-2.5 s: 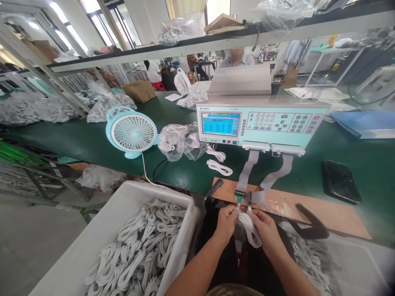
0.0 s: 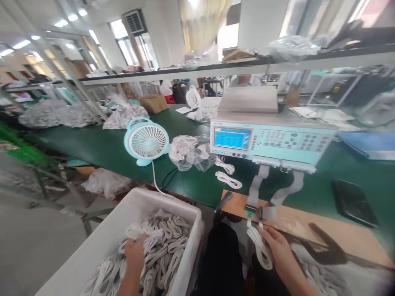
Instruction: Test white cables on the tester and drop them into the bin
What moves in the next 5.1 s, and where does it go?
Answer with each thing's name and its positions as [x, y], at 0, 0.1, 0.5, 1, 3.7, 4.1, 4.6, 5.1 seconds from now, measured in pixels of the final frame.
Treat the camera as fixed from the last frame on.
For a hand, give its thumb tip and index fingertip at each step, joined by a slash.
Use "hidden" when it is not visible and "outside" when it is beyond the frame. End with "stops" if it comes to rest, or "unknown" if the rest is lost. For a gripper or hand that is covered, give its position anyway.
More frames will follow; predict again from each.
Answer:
coiled white cable: [260, 247] [261, 246] [263, 248] [269, 270] hidden hidden hidden hidden
coiled white cable: hidden hidden [249, 241] [257, 256] [253, 275] [264, 250] stops
coiled white cable: hidden hidden [243, 227] [250, 238] hidden [248, 260] [237, 251] [243, 252]
right hand: [259, 229]/[257, 230] [260, 228]/[258, 231] [262, 227]/[260, 233] [269, 240]/[272, 255] [264, 280]/[256, 277] [265, 230]/[263, 240] [264, 229]/[260, 236] [264, 226]/[259, 231]

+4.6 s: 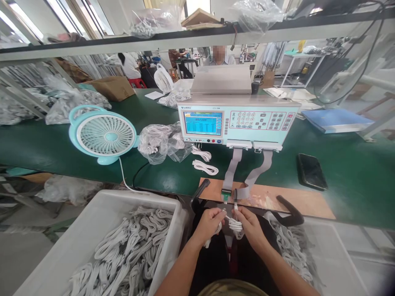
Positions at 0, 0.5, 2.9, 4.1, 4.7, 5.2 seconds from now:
coiled white cable: [212, 234] [218, 234] hidden [241, 261] [236, 225] [238, 230]

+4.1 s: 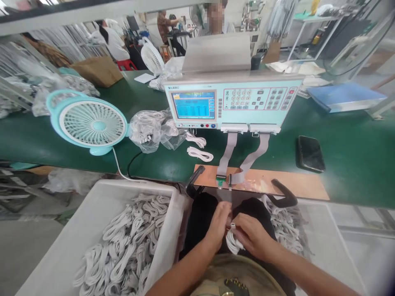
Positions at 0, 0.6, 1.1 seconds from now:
coiled white cable: [233, 241] [229, 209] [231, 213]
left hand: [230, 206]/[232, 208] [227, 200]/[225, 205] [224, 198]/[223, 208]

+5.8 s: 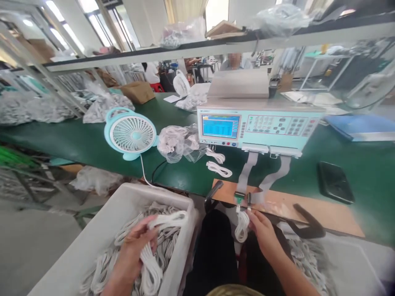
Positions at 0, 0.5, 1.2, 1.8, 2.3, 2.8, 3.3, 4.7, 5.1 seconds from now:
coiled white cable: [168, 220] [206, 229] [267, 242] [250, 262] [258, 266] [252, 237] [251, 231] [246, 228] [246, 230]
coiled white cable: [150, 267] [188, 275] [247, 288] [229, 275] [229, 267] [229, 260] [229, 253] [234, 244] [239, 245]
right hand: [247, 211]/[245, 214] [249, 213]/[248, 220] [277, 248]/[265, 239] [254, 259]/[255, 259] [255, 247]/[256, 258] [255, 223]/[252, 232] [250, 214]/[249, 223] [250, 211]/[245, 215] [249, 212]/[244, 212]

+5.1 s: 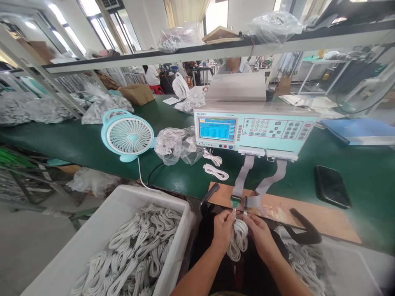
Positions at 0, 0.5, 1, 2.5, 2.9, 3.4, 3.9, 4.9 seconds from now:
coiled white cable: [233, 249] [232, 248] [233, 245] [258, 254] [245, 257] [244, 234] [246, 235] hidden
left hand: [235, 211]/[238, 218] [237, 212]/[237, 222] [240, 209]/[235, 221] [254, 251]/[256, 250] [243, 234]/[242, 240] [239, 220]/[239, 225] [237, 218]/[235, 229] [187, 220]/[191, 218]
right hand: [244, 216]/[239, 215] [242, 216]/[239, 215] [242, 218]/[240, 218] [257, 260]/[256, 239] [247, 247]/[244, 250] [243, 218]/[242, 223] [244, 214]/[243, 219] unknown

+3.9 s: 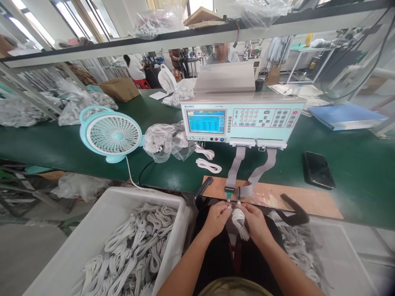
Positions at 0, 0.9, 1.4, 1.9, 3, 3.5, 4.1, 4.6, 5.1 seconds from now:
coiled white cable: [240, 224] hidden hidden hidden [245, 237] hidden hidden hidden hidden
coiled white cable: hidden hidden hidden [120, 241] [232, 250] [250, 260] [254, 243] [255, 259] [242, 228]
coiled white cable: hidden hidden hidden hidden [225, 262] [229, 263] [233, 264] [229, 256] [226, 248]
left hand: [231, 208]/[230, 220] [182, 216]/[186, 214] [148, 229]/[137, 242] [103, 229]/[107, 233] [237, 216]/[235, 223] [254, 228]/[252, 227] [247, 232]/[246, 231] [240, 244]/[251, 244] [236, 212]/[234, 217]

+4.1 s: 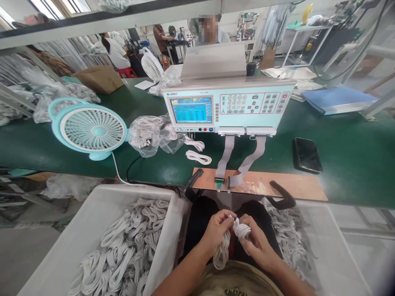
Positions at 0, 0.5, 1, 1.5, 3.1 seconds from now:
coiled white cable: [242, 230] [242, 245] [231, 217] [229, 214] [226, 217]
coiled white cable: [222, 251] [218, 243] [215, 237] [212, 231] [218, 232]
left hand: [235, 220]/[235, 219] [229, 232]/[239, 231] [225, 202]/[224, 206] [225, 199]/[223, 203] [220, 193]/[222, 204]
right hand: [241, 236]/[241, 232] [236, 221]/[237, 231] [228, 201]/[229, 205] [226, 199]/[230, 204] [227, 195]/[224, 196]

